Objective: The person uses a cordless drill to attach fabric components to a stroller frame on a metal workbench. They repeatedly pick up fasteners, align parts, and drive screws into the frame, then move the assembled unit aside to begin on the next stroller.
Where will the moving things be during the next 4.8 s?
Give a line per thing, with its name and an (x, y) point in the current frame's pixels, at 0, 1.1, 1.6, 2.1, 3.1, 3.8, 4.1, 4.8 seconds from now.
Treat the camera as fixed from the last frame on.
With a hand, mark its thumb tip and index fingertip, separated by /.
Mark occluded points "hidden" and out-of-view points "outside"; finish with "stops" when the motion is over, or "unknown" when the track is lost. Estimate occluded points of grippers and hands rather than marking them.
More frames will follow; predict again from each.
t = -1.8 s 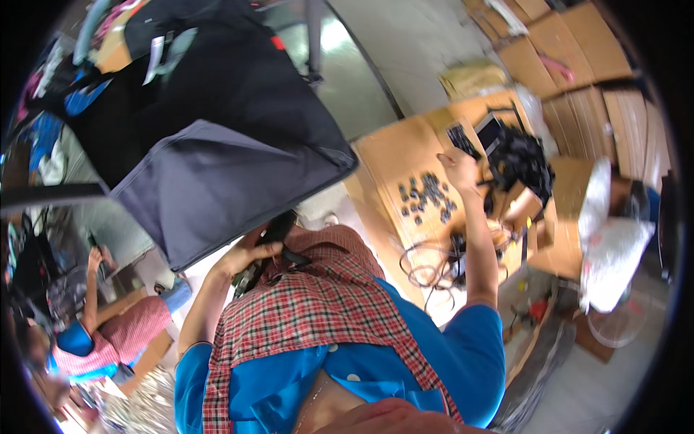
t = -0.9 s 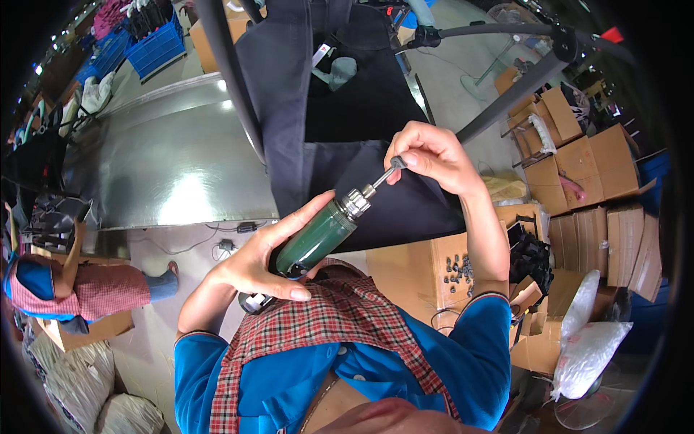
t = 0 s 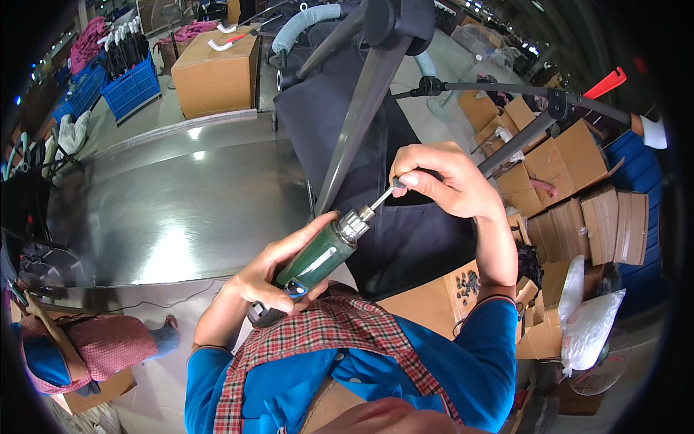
green electric screwdriver: (316, 259) (271, 241) (292, 189) (325, 168) (283, 209) (287, 318) (273, 311) (274, 267)
black fabric stroller: (385, 163) (370, 119) (362, 120) (369, 117) (428, 145) (317, 139) (179, 160) (61, 200)
small black screw fastener: (399, 182) (306, 124) (334, 64) (378, 44) hidden hidden hidden hidden
left hand: (291, 312)/(332, 216) (252, 296)/(271, 180) (312, 250)/(285, 137) (354, 225)/(318, 105) (256, 209)/(271, 159) (275, 301)/(287, 306) (264, 298)/(273, 300) (278, 252)/(268, 253)
right hand: (399, 179)/(404, 182) (400, 39)/(393, 17) (371, 40)/(372, 24) (394, 44)/(378, 14) (490, 89)/(497, 64) (366, 139)/(354, 138) (236, 145)/(242, 146) (330, 162)/(334, 159)

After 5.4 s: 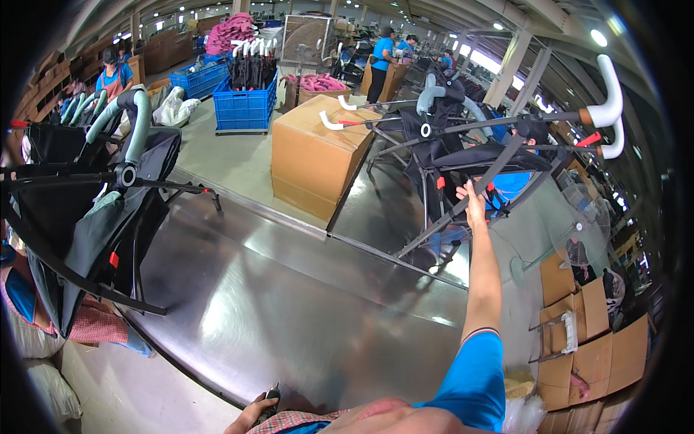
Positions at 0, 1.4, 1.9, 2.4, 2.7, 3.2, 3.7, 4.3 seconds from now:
green electric screwdriver: (268, 406) (232, 424) outside outside outside outside outside outside
black fabric stroller: (455, 157) (447, 343) (424, 421) (418, 398) stops
left hand: (276, 397)/(273, 392) (238, 422)/(241, 406) outside outside outside outside outside outside
right hand: (469, 181)/(465, 184) (367, 374)/(378, 369) outside outside outside outside outside outside

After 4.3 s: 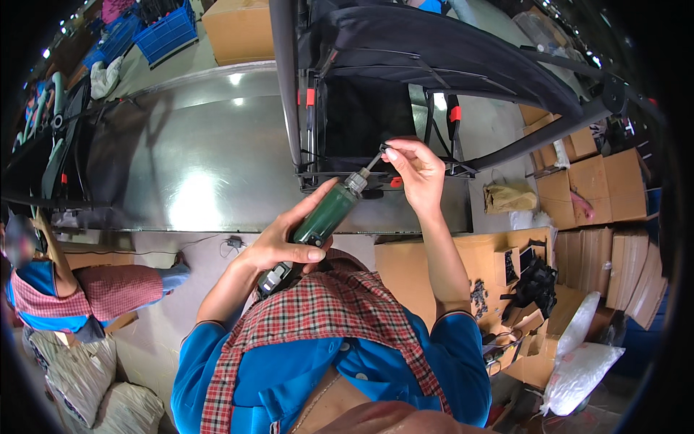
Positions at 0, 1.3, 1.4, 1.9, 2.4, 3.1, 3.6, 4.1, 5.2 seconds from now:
green electric screwdriver: (322, 222) (321, 215) (317, 216) (299, 218) (312, 200) (312, 155) (314, 150) (317, 151) (332, 208)
black fabric stroller: (401, 81) (394, 75) (390, 71) (398, 68) (390, 68) (383, 69) (380, 67) (383, 70) (384, 71)
small black screw fastener: (385, 148) (372, 128) (369, 127) (346, 125) (354, 112) hidden hidden hidden hidden
left hand: (324, 259)/(333, 182) (295, 246)/(330, 172) (289, 247)/(327, 172) (271, 250)/(310, 172) (312, 227)/(317, 158) (338, 161)/(294, 126) (343, 160)/(298, 125) (345, 159)/(299, 124) (320, 231)/(359, 177)
right hand: (388, 152)/(387, 144) (359, 181)/(360, 167) (355, 180)/(355, 164) (303, 92)/(312, 78) (310, 87)/(323, 101) (311, 92)/(313, 90) (318, 84)/(315, 80) (318, 85)/(319, 87) (378, 192)/(381, 178)

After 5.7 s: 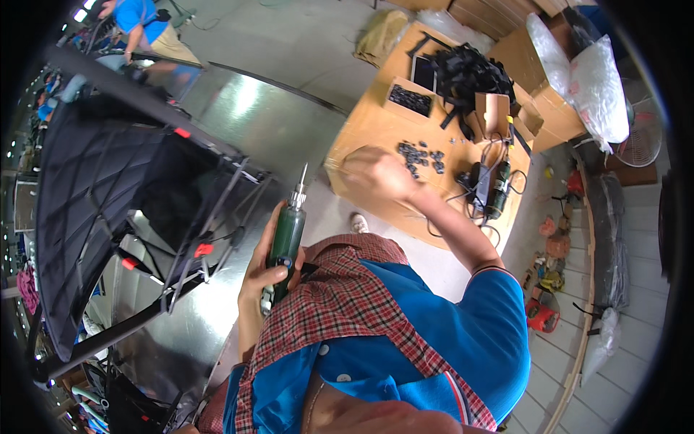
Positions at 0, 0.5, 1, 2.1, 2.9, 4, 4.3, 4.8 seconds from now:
green electric screwdriver: (284, 245) (342, 220) (316, 224) (247, 256) (214, 257) (190, 225) (191, 210) (193, 192)
black fabric stroller: (130, 206) (130, 206) (130, 206) (130, 206) (119, 187) (124, 191) (129, 188) (129, 184)
small black screw fastener: hidden hidden (397, 122) (274, 160) (184, 170) (156, 154) (157, 144) hidden
left hand: (286, 271)/(282, 204) (358, 233)/(339, 187) (327, 244)/(314, 191) (264, 287)/(247, 215) (227, 293)/(198, 219) (206, 230)/(173, 197) (209, 206)/(173, 184) (209, 180)/(176, 171)
right hand: (354, 177)/(348, 166) (421, 143)/(426, 143) (398, 124)/(399, 124) (275, 156)/(272, 157) (175, 113)/(162, 115) (174, 128)/(163, 126) stops

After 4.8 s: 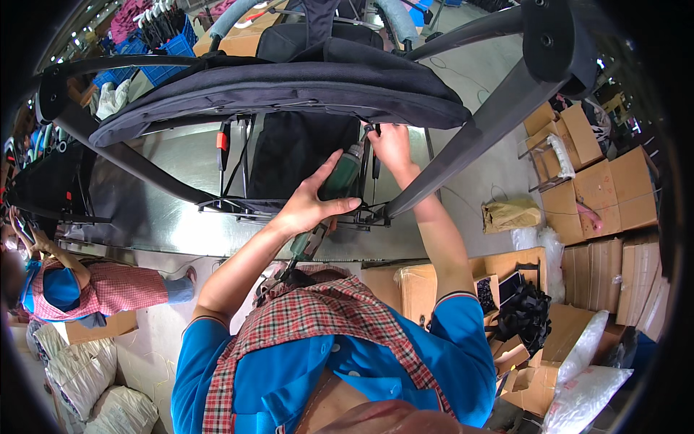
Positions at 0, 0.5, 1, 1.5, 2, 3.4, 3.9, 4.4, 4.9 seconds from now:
green electric screwdriver: (335, 189) (340, 187) (345, 185) (353, 180) (145, 238) (246, 303) (322, 318) (325, 346) (223, 298)
black fabric stroller: (304, 109) (299, 108) (299, 105) (305, 105) (308, 101) (314, 173) stops
small black screw fastener: hidden hidden hidden hidden hidden hidden hidden (418, 288) (298, 251)
left hand: (359, 206)/(340, 154) (362, 204)/(342, 156) (362, 200)/(345, 152) (369, 191)/(352, 149) (141, 237)/(147, 196) (257, 291)/(258, 292) (326, 331)/(333, 297) (306, 392)/(348, 306) (218, 343)/(245, 262)
right hand: (367, 122)/(371, 110) (374, 132)/(372, 113) (375, 123)/(374, 119) (382, 123)/(382, 116) (384, 146)/(386, 145) (462, 306)/(462, 304) (453, 310)/(455, 310) (428, 282)/(421, 280) (298, 247)/(301, 249)

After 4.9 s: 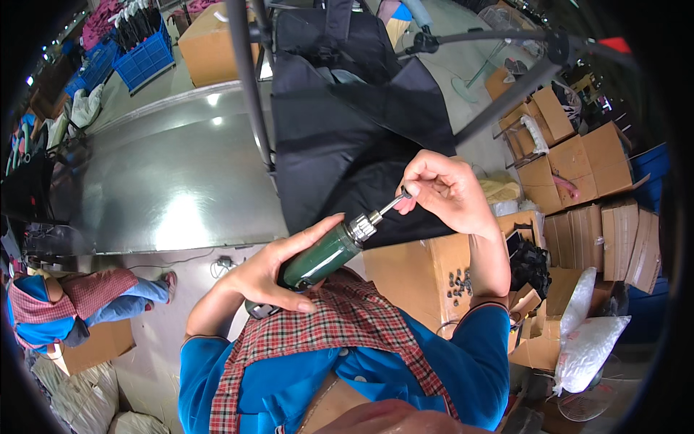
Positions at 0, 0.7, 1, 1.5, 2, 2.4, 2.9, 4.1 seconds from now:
green electric screwdriver: (317, 258) (183, 208) (180, 199) (198, 184) (203, 133) (221, 93) (228, 75) (195, 273)
black fabric stroller: (358, 125) (394, 142) (382, 121) (307, 67) (303, 66) (318, 68) (328, 73) (299, 97)
small black screw fastener: (407, 192) (214, 102) (201, 99) (224, 85) (250, 23) outside hidden (204, 229)
left hand: (316, 313)/(337, 216) (173, 261)/(188, 159) (168, 243)/(185, 155) (185, 220)/(203, 138) (203, 179)/(212, 90) (237, 150)/(227, 45) (248, 120)/(227, 28) (186, 250)/(184, 244)
right hand: (406, 188)/(410, 189) (402, 122)/(421, 104) (423, 34)/(426, 24) outside outside outside outside (383, 83)/(364, 32)

